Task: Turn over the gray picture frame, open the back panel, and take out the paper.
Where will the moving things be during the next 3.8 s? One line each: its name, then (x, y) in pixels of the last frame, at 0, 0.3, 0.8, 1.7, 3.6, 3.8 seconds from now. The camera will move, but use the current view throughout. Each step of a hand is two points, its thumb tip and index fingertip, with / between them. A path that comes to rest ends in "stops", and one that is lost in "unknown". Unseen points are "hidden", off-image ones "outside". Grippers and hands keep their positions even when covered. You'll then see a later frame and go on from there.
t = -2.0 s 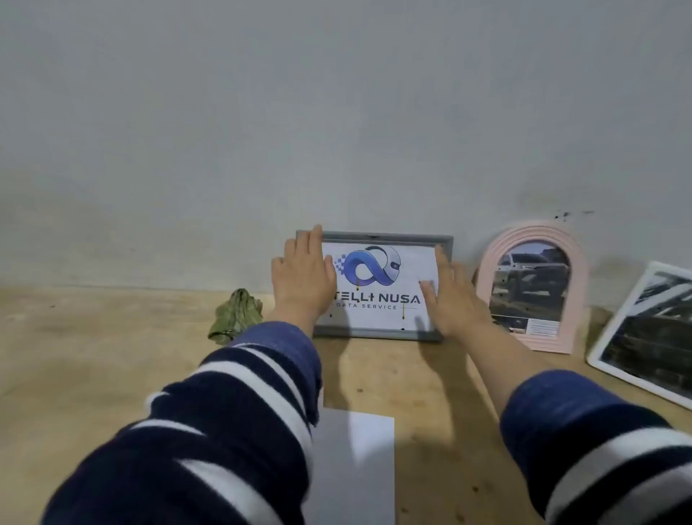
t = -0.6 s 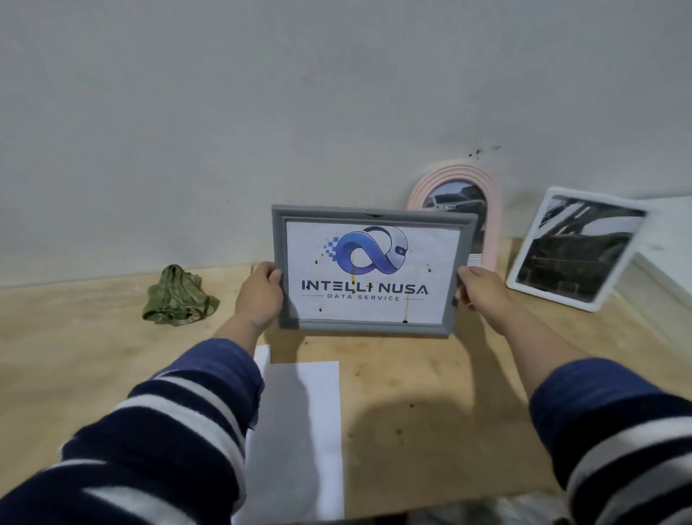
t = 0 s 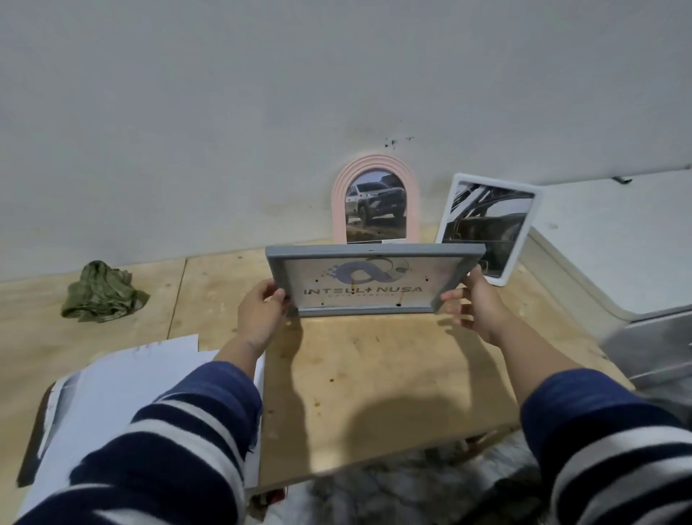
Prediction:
gray picture frame: (373, 281) (376, 297) (376, 361) (374, 370) stops
white paper with printed logo: (370, 284) (378, 301) hidden hidden hidden hidden
left hand: (276, 295)/(286, 286) (275, 312)/(285, 301) (296, 353)/(298, 342) (458, 388)/(433, 344) unknown
right hand: (471, 263)/(443, 297) (473, 286)/(451, 292) (478, 358)/(460, 358) (478, 386)/(476, 373) (466, 336)/(467, 332) (461, 333)/(458, 331)

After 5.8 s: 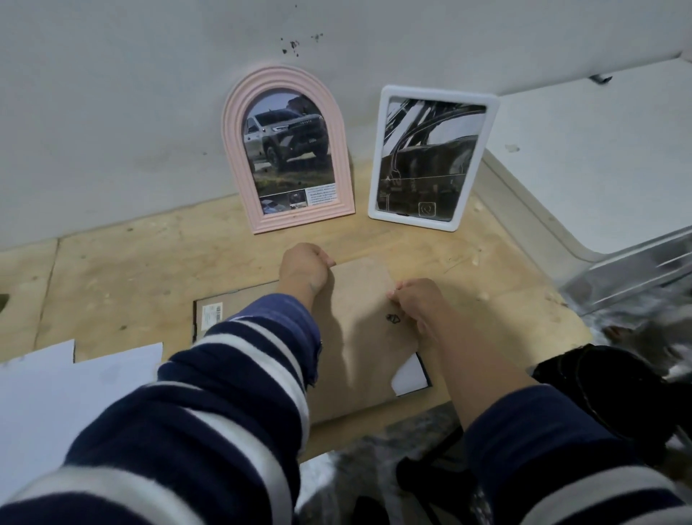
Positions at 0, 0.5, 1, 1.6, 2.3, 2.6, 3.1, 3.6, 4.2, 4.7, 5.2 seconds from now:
brown back panel: (311, 344) (309, 347) (313, 345) (307, 349) (302, 352) (303, 351) (309, 351) (309, 350) (306, 351) (292, 350) (314, 339)
left hand: (324, 262)/(329, 269) (289, 275)/(281, 286) (281, 270)/(271, 285) (238, 284)/(235, 297) (241, 280)/(232, 294) (241, 282)/(233, 294) (243, 287)/(235, 298) (241, 280)/(235, 298) (217, 274)/(222, 289) (186, 298)/(195, 304) (198, 263)/(208, 267)
right hand: (387, 294)/(391, 291) (390, 290)/(392, 298) (394, 290)/(391, 293) (398, 294)/(401, 300) (360, 261)/(351, 255) (347, 258)/(353, 252) (325, 266)/(350, 264) (315, 273)/(346, 266) (284, 267)/(305, 274) (315, 255)/(321, 240) (423, 296)/(414, 304)

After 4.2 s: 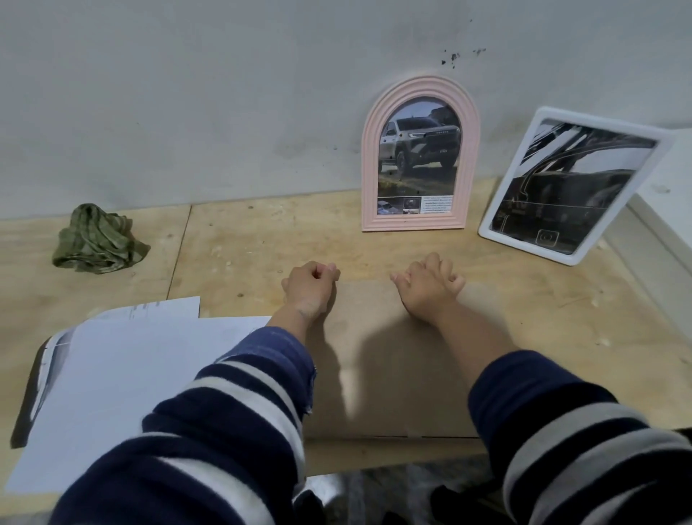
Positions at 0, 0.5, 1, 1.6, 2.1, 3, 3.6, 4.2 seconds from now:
brown back panel: (404, 355) (396, 355) (442, 359) (598, 397) (639, 388) (607, 387) (643, 411) (643, 411)
left hand: (330, 263)/(332, 278) (303, 280)/(305, 287) (329, 250)/(330, 255) (479, 279)/(479, 289) (557, 368)/(535, 317) (481, 368)/(489, 322) (418, 351)/(402, 313) (421, 405)/(367, 332)
right hand: (395, 269)/(409, 279) (434, 263)/(438, 250) (552, 328)/(544, 335) outside/(681, 415) outside (683, 459)/outside (522, 382)/(517, 351) (435, 376)/(457, 353)

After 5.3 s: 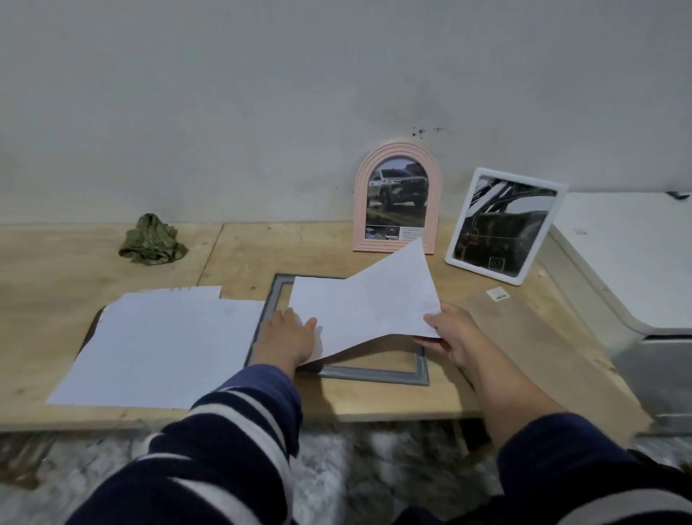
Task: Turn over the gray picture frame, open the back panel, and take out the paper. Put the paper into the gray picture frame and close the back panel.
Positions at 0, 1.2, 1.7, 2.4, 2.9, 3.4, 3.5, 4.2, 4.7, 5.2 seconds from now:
white paper with printed logo: (365, 305) (313, 305) (149, 303) (11, 327) outside stops
left hand: (310, 320)/(289, 312) (217, 303)/(217, 306) (27, 328)/(35, 334) outside outside (55, 321)/(66, 316) (82, 316)/(93, 313) (94, 330)/(101, 326) (101, 333)/(93, 325) (92, 327)/(87, 327)
right hand: (425, 319)/(419, 303) (380, 327)/(375, 313) (225, 302)/(214, 296) (95, 297)/(96, 290) (76, 299)/(88, 288) (168, 306)/(168, 294) (184, 320)/(189, 304) (192, 339)/(199, 316) (192, 338)/(196, 316) (184, 337)/(188, 315)

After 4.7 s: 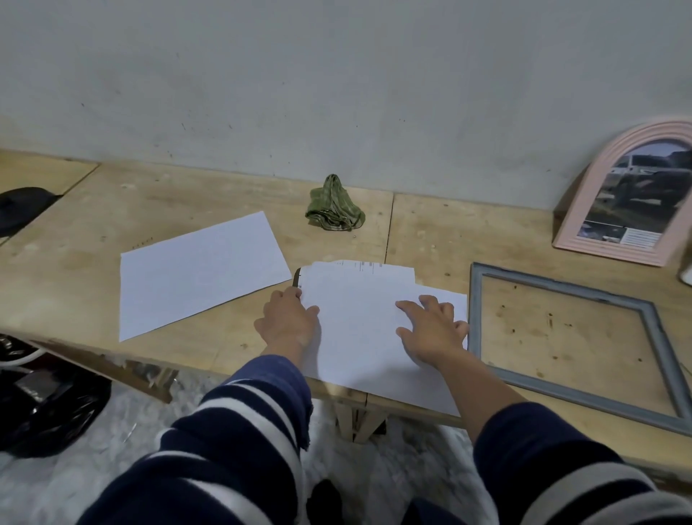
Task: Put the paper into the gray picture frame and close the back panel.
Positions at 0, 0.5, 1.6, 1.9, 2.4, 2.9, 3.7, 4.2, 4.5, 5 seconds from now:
brown back panel: outside outside outside outside outside outside outside outside outside (651, 324)
white paper sheet: (378, 336) (375, 332) (606, 347) (629, 351) (634, 354) (650, 360) outside stops
left hand: (312, 301)/(297, 289) (306, 293)/(294, 291) (473, 309)/(463, 297) (503, 332)/(490, 310) (512, 340)/(506, 323) (535, 346)/(515, 317) outside outside outside (582, 314)/(537, 298)
right hand: (403, 323)/(399, 298) (394, 320)/(391, 296) (676, 359)/(666, 362) (689, 357)/(677, 360) (676, 344)/(670, 342) (678, 364)/(672, 345) outside outside outside outside

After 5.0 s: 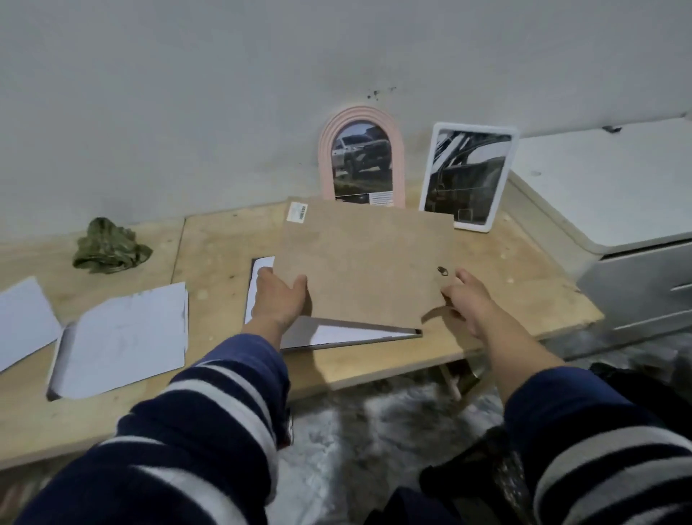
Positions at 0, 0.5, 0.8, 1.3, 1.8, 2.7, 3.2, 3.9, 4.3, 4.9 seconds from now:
brown back panel: (363, 264) (327, 279) (329, 285) (330, 294) (326, 298) (327, 304) (326, 298) (324, 296) (325, 300) (326, 302)
left hand: (304, 275)/(278, 274) (266, 328)/(246, 309) (268, 336)/(249, 314) (266, 343)/(253, 326) (303, 323)/(288, 286) (391, 309)/(403, 288) (386, 283)/(395, 268) (378, 272)/(393, 260) (365, 270)/(362, 249) (346, 269)/(342, 248)
right hand: (446, 289)/(441, 271) (410, 293)/(413, 267) (413, 301)/(401, 283) (412, 304)/(404, 287) (419, 316)/(412, 298) (416, 321)/(409, 305) (412, 285)/(403, 287) (405, 275)/(406, 276) (379, 266)/(373, 246) (371, 264)/(368, 250)

